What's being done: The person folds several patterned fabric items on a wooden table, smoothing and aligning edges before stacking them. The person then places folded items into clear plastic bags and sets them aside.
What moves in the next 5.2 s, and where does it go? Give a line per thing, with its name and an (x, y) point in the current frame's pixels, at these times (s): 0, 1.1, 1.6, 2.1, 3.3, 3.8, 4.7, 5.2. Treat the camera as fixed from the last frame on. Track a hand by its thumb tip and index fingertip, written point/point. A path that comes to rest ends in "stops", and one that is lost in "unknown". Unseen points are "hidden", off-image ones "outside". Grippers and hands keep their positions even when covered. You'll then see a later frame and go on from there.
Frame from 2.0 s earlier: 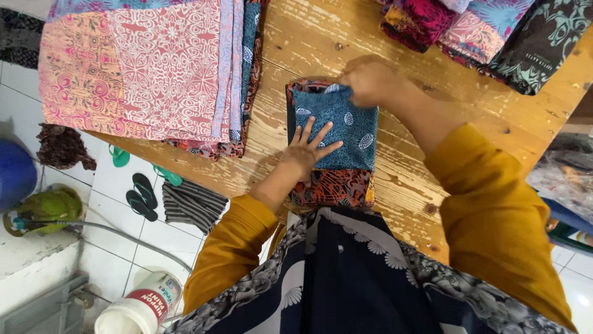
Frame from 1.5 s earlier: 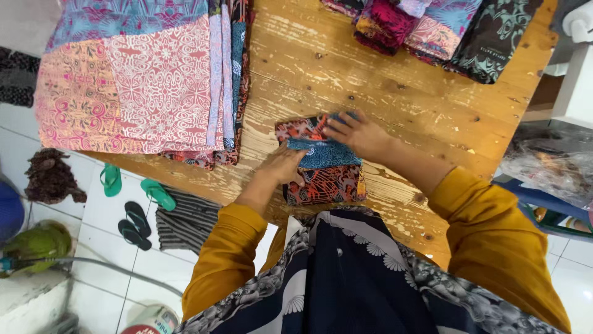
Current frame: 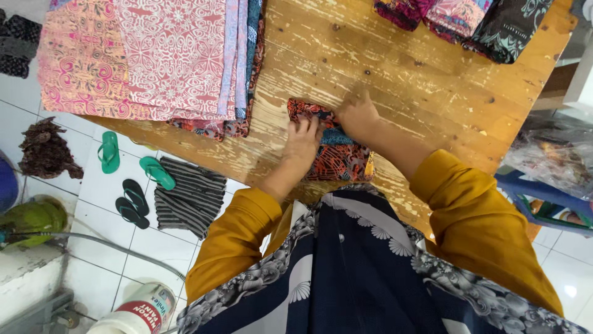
orange, black and teal patterned fabric bag: (331, 144) (327, 154) (334, 157) (333, 160) (349, 173) (354, 189) (354, 170) (345, 175)
left hand: (304, 148)/(316, 128) (309, 143)/(310, 140) (310, 165)/(299, 155) (315, 173)/(309, 158) (333, 183)/(327, 171) (329, 189)/(331, 177) (334, 146)/(335, 142) (325, 154)/(330, 145)
right hand: (348, 121)/(347, 117) (350, 169)/(343, 151) (352, 175)/(344, 166) (363, 177)/(353, 152) (364, 157)/(360, 148) (371, 190)/(369, 181) (386, 149)/(385, 148) (380, 161)/(377, 161)

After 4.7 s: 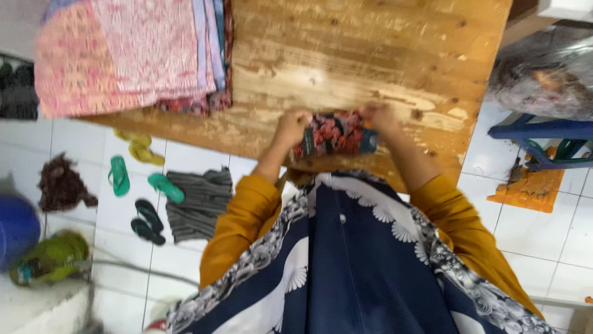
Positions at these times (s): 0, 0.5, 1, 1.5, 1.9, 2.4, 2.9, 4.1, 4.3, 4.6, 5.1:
orange, black and teal patterned fabric bag: (335, 135) (327, 141) (329, 138) (327, 141) (331, 130) outside outside (378, 13) (355, 73) (348, 84) (350, 96)
left hand: (309, 112)/(310, 110) (304, 124)/(307, 116) (330, 138)/(330, 118) (324, 133)/(323, 110) (328, 129)/(333, 119) outside outside outside (341, 70)/(347, 46) (325, 99)/(326, 81) (315, 107)/(334, 94)
right hand: (362, 108)/(362, 108) (357, 118)/(355, 119) (348, 119)/(350, 99) (341, 120)/(344, 102) (339, 126)/(335, 101) outside outside (391, 7)/outside (357, 71)/(347, 55) (368, 96)/(374, 71) (370, 106)/(368, 101)

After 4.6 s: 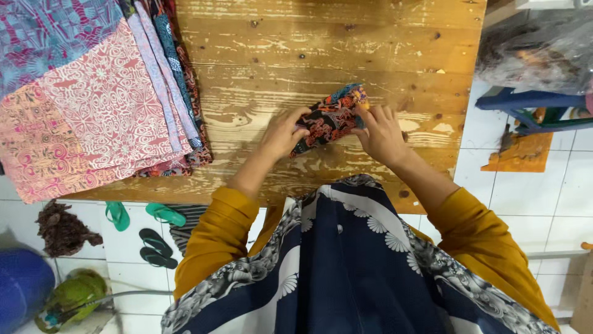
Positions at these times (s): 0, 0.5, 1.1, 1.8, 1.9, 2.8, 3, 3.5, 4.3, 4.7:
orange, black and teal patterned fabric bag: (329, 119) (334, 126) (332, 154) outside outside outside outside outside outside outside
left hand: (308, 133)/(306, 115) (299, 142)/(317, 128) (306, 151)/(312, 140) outside outside (199, 113)/(196, 104) (193, 142)/(176, 126) (167, 148)/(162, 135) (168, 158)/(166, 149) (158, 149)/(157, 139)
right hand: (351, 130)/(354, 106) (355, 134)/(352, 128) (355, 143)/(347, 116) outside outside (320, 3)/outside (263, 70)/(258, 60) (215, 93)/(212, 79) outside outside

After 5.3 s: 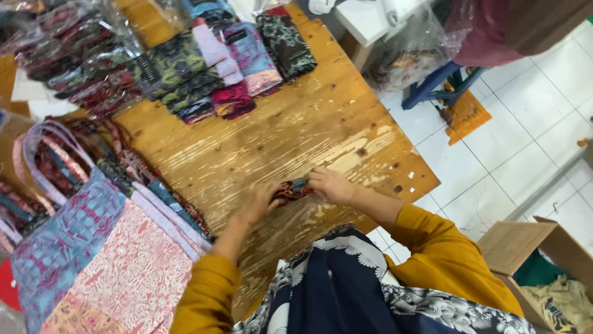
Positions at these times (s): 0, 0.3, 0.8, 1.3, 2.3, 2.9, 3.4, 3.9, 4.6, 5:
orange, black and teal patterned fabric bag: (293, 190) (296, 193) (291, 199) (294, 216) (301, 155) (250, 43) (257, 67) stops
pink, peach and blue patchwork tote bag: (97, 260) (97, 260) (97, 260) (97, 260) (97, 260) (97, 260) (97, 260) (86, 298) (156, 236) (236, 175)
left hand: (284, 202)/(282, 185) (275, 210)/(274, 197) (270, 197)/(268, 183) (262, 206)/(264, 202) (245, 185)/(246, 175) (207, 261)/(202, 253) (196, 296)/(174, 296) (172, 314)/(179, 296) (136, 331)/(124, 328) (113, 241)/(119, 231)
right hand: (309, 189)/(305, 188) (312, 196)/(310, 191) (309, 188)/(305, 180) (322, 206)/(311, 199) (326, 142)/(324, 139) (276, 54)/(274, 56) (221, 143)/(222, 142) (171, 259)/(179, 250) (253, 179)/(242, 172) (343, 123)/(337, 122)

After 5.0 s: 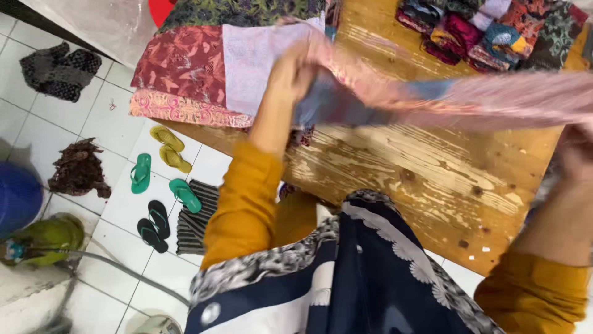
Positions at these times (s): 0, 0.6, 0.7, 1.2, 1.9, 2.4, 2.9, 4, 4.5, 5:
pink, peach and blue patchwork tote bag: (426, 97) (418, 188) (426, 191) (427, 177) (464, 174) (429, 188) (424, 180) (429, 167) (440, 159) (434, 148)
left hand: (301, 45)/(311, 42) (310, 195)/(309, 185) (313, 201)/(312, 195) (414, 66)/(408, 51) (393, 103)/(397, 100) (381, 172)/(379, 149) (314, 200)/(344, 192) (324, 162)/(333, 157) (350, 129)/(356, 126) (356, 93)/(345, 97)
right hand: (544, 155)/(537, 148) (495, 264)/(495, 254) (498, 271)/(497, 261) (531, 102)/(541, 99) (591, 165)/(592, 159) (486, 225)/(501, 211) (477, 280)/(477, 254) (488, 273)/(482, 244) (547, 230)/(539, 220) (550, 159)/(545, 168)

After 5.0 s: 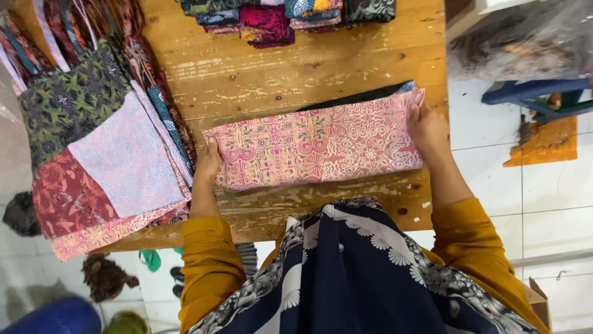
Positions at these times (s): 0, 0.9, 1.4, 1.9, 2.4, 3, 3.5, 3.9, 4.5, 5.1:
pink, peach and blue patchwork tote bag: (315, 144) (307, 122) (309, 133) (310, 141) (295, 171) (242, 163) (241, 159) (242, 160) (245, 163) (252, 158)
left hand: (211, 139)/(214, 139) (219, 145)/(206, 142) (233, 157)/(229, 150) (231, 160)/(229, 157) (232, 216)/(227, 206) (254, 239)/(244, 231) (258, 234)/(241, 220) (274, 234)/(267, 213) (263, 248)/(265, 228) (259, 240)/(267, 223)
right hand: (416, 108)/(420, 114) (383, 49)/(388, 42) (361, 64)/(359, 57) (360, 62)/(363, 51) (317, 127)/(309, 102) (235, 171)/(229, 148) (263, 206)/(250, 188) (306, 247)/(291, 224) (312, 223)/(298, 210) (315, 242)/(301, 221)

